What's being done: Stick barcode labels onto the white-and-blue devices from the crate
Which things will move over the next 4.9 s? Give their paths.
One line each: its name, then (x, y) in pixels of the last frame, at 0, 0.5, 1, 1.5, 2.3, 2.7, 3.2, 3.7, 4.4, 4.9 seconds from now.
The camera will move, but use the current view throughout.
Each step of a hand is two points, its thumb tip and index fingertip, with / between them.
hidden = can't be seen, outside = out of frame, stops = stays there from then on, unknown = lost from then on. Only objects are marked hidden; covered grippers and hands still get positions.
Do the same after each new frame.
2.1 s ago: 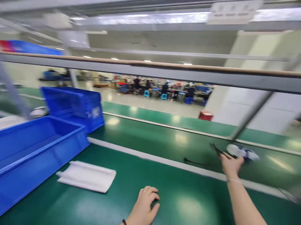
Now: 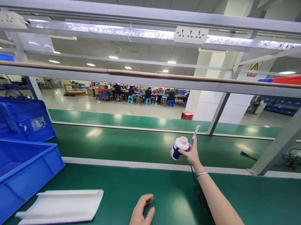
white-and-blue device with black cord: (180, 149) outside outside outside stops
white barcode label: (196, 131) (194, 170) outside outside outside stops
right hand: (179, 150)/(195, 138) outside/(198, 184) outside outside outside stops

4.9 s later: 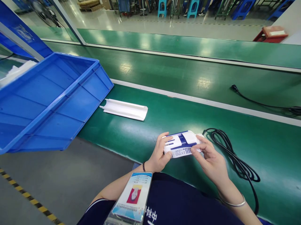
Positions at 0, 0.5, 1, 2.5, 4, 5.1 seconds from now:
left hand: (172, 152)/(172, 138) (172, 152)/(172, 138) (171, 152)/(172, 138) (172, 151)/(173, 138) (172, 152)/(173, 140) (165, 145)/(170, 137)
right hand: (192, 150)/(192, 149) (192, 150)/(192, 149) (192, 151)/(192, 149) (192, 149)/(192, 148) (193, 149)/(197, 149) (172, 158)/(186, 143)

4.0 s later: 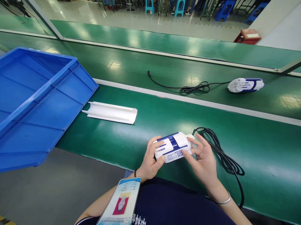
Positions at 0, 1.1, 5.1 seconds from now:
white barcode label: (174, 156) (169, 153) hidden
left hand: (164, 156)/(164, 143) (156, 150)/(161, 140) unknown
right hand: (184, 151)/(188, 150) (164, 162)/(177, 146) unknown

